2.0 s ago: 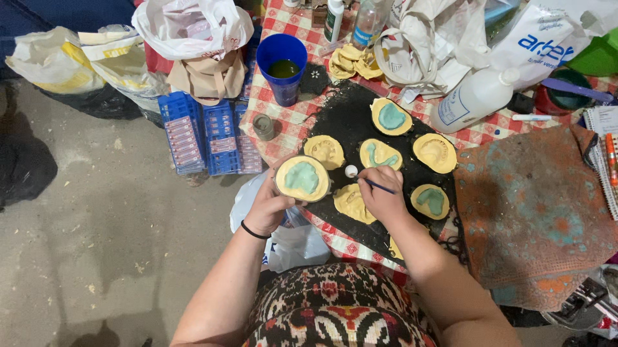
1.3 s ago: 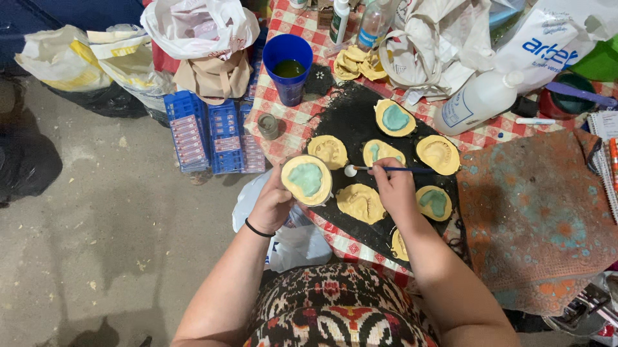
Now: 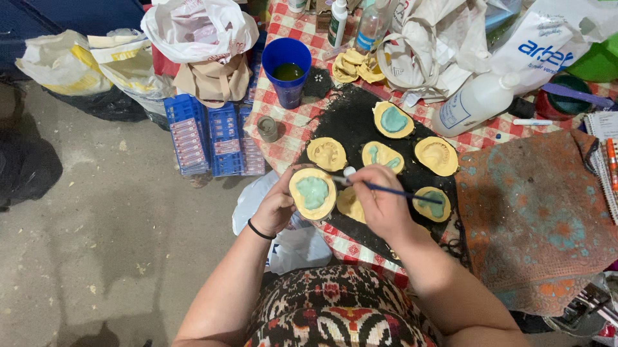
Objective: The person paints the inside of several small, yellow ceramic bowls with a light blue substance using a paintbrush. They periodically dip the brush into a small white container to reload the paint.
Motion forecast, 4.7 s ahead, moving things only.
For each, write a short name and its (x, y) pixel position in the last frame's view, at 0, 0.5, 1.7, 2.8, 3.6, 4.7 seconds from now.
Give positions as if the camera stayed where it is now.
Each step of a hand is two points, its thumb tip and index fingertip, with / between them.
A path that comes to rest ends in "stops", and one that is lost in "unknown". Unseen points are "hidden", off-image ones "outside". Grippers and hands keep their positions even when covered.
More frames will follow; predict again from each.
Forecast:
blue-handled paintbrush: (384, 189) (366, 222) (381, 165) (366, 172) (366, 215) (394, 184)
small yellow mold with blue center: (313, 193) (314, 194) (318, 204) (323, 203) (324, 194) (315, 191)
left hand: (293, 202)/(312, 160) (294, 200)/(313, 159) (295, 207)/(323, 171) (303, 208)/(324, 173) (306, 204)/(318, 168) (297, 197)/(312, 163)
right hand: (359, 182)/(349, 184) (344, 208)/(341, 207) (354, 167)/(350, 172) (343, 167)/(345, 175) (340, 203)/(339, 205) (374, 184)/(365, 181)

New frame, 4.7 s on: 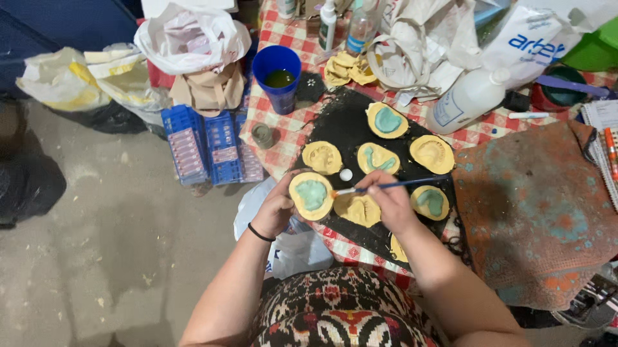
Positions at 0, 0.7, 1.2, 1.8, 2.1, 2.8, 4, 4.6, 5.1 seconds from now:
blue-handled paintbrush: (388, 185) (404, 152) (386, 119) (393, 132) (382, 150) (368, 194) (393, 168) (361, 173) (368, 175)
small yellow mold with blue center: (311, 196) (345, 113) (340, 115) stops
larger yellow mold with blue center: (387, 120) (387, 120) (380, 118) (381, 118) (321, 154) (291, 201) (308, 198) (321, 206) (315, 205)
left hand: (293, 203)/(306, 168) (347, 125)/(335, 98) (339, 130)/(321, 100) (356, 141)/(351, 118) (288, 155)/(320, 141) (263, 188)/(293, 185) (282, 182)/(305, 178) (302, 183)/(326, 180) (294, 186)/(323, 185)
right hand: (369, 187)/(359, 183) (391, 146)/(397, 131) (372, 140)/(385, 115) (365, 146)/(390, 116) (364, 146)/(362, 123) (357, 188)/(356, 187) (382, 167)/(378, 166) (333, 179)/(331, 181) (345, 174)/(341, 180)

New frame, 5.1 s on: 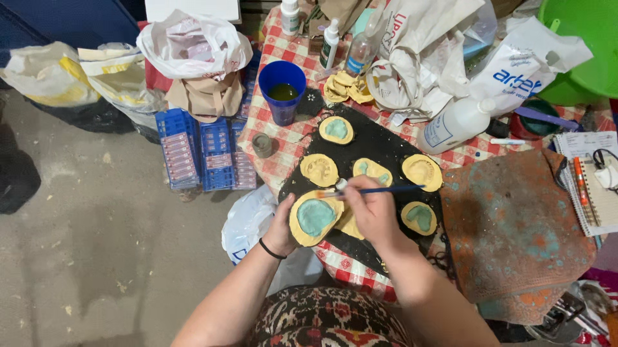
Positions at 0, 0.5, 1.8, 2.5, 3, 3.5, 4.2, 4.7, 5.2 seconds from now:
blue-handled paintbrush: (370, 191) (377, 218) (374, 236) (365, 193) (364, 187) (389, 190) (367, 186) (350, 232) (357, 194)
larger yellow mold with blue center: (315, 217) (307, 216) (303, 209) (290, 201) (296, 206) (307, 209) (318, 219) (320, 213) (322, 213)
left hand: (295, 197)/(323, 197) (286, 195)/(313, 196) (282, 190)/(308, 190) (267, 181)/(295, 181) (276, 185)/(299, 185) (289, 188)/(306, 182) (308, 192)/(325, 200) (304, 194)/(320, 201) (311, 188)/(323, 193)
right hand: (348, 189)/(343, 194) (356, 205)/(355, 212) (352, 221)/(346, 218) (353, 192)/(352, 189) (353, 185)/(352, 184) (368, 186)/(361, 187) (343, 191)/(343, 194) (329, 221)/(326, 220) (333, 192)/(333, 197)

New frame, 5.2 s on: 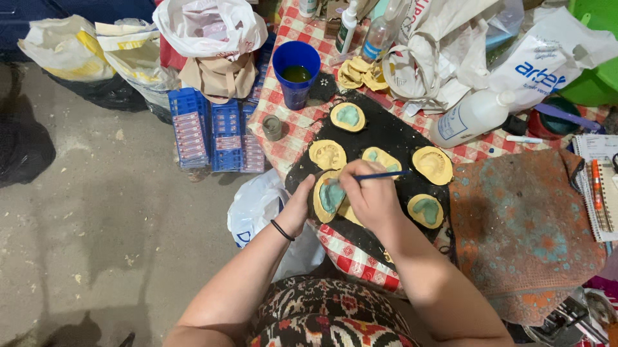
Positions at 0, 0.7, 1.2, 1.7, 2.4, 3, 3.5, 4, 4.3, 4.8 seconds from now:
blue-handled paintbrush: (367, 177) (360, 174) (373, 231) (366, 223) (370, 180) (374, 174) (400, 170) (363, 226) (374, 220) (373, 212)
larger yellow mold with blue center: (330, 196) (331, 198) (329, 197) (330, 195) (299, 180) (305, 184) (309, 185) (319, 186) (321, 191) (324, 193)
left hand: (321, 170)/(333, 176) (320, 168)/(332, 186) (317, 167)/(336, 185) (312, 173)/(331, 190) (279, 157)/(308, 165) (285, 158)/(312, 166) (292, 164)/(312, 170) (298, 163)/(314, 167) (299, 176)/(321, 182) (302, 173)/(327, 185)
right hand: (343, 173)/(343, 179) (338, 174)/(337, 179) (342, 225)/(339, 226) (345, 216)/(335, 211) (359, 177)/(358, 174) (365, 169)/(364, 170) (393, 165)/(382, 163) (343, 214)/(334, 216) (349, 214)/(344, 214) (347, 214)/(341, 216)

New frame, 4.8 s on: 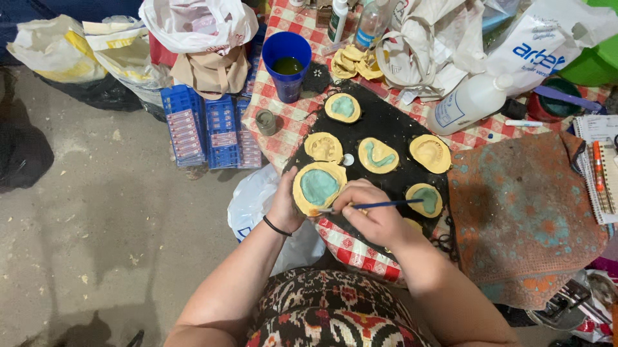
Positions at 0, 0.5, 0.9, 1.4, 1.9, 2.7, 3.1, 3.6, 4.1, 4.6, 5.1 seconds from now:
blue-handled paintbrush: (368, 205) (382, 193) (389, 183) (375, 226) (381, 238) (368, 169) (369, 165) (394, 164) (377, 187) (376, 206) (366, 183)
larger yellow mold with blue center: (319, 188) (321, 190) (319, 193) (315, 198) (314, 197) (296, 193) (298, 192) (304, 197) (313, 205) (315, 199) (320, 203)
left hand: (295, 168)/(322, 180) (304, 160)/(326, 178) (307, 164)/(332, 177) (301, 172)/(329, 181) (299, 171)/(326, 180) (276, 176)/(301, 173) (277, 171)/(306, 172) (284, 176)/(312, 169) (296, 186)/(327, 177) (294, 185)/(323, 177) (307, 180)/(330, 187)
right hand: (341, 208)/(336, 211) (357, 189)/(350, 191) (369, 187)/(359, 191) (359, 217)/(347, 206) (364, 225)/(353, 218) (356, 166)/(356, 164) (358, 163)/(357, 161) (377, 158)/(371, 157) (351, 187)/(349, 192) (349, 204)/(350, 209) (339, 180)/(337, 180)

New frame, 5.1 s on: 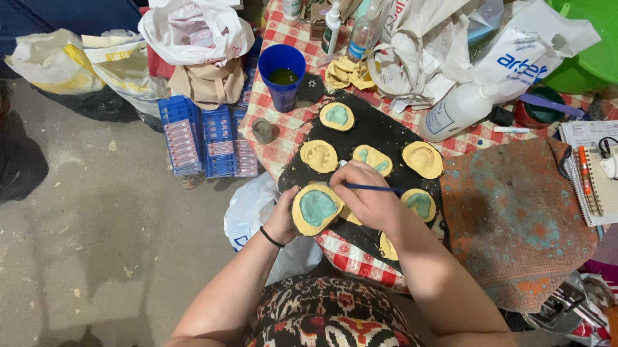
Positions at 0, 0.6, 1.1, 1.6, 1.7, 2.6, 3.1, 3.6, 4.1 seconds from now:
blue-handled paintbrush: (360, 187) (356, 168) (360, 183) (359, 176) (357, 180) (356, 177) (373, 166) (361, 172) (379, 172)
larger yellow mold with blue center: (317, 208) (319, 213) (317, 210) (318, 207) (316, 206) (316, 205) (299, 193) stops
left hand: (303, 186)/(326, 192) (306, 187)/(330, 193) (305, 184)/(327, 194) (306, 181)/(327, 194) (303, 178)/(325, 192) (303, 178)/(330, 193) (278, 173)/(311, 184) (278, 172)/(307, 185) (283, 176)/(303, 182)
right hand: (334, 185)/(333, 185) (332, 179)/(328, 182) (333, 186)/(335, 185) (342, 180)/(343, 182) (338, 191)/(335, 194) (346, 181)/(341, 185) (363, 166)/(360, 162) (352, 170)/(352, 169) (371, 168)/(365, 169)

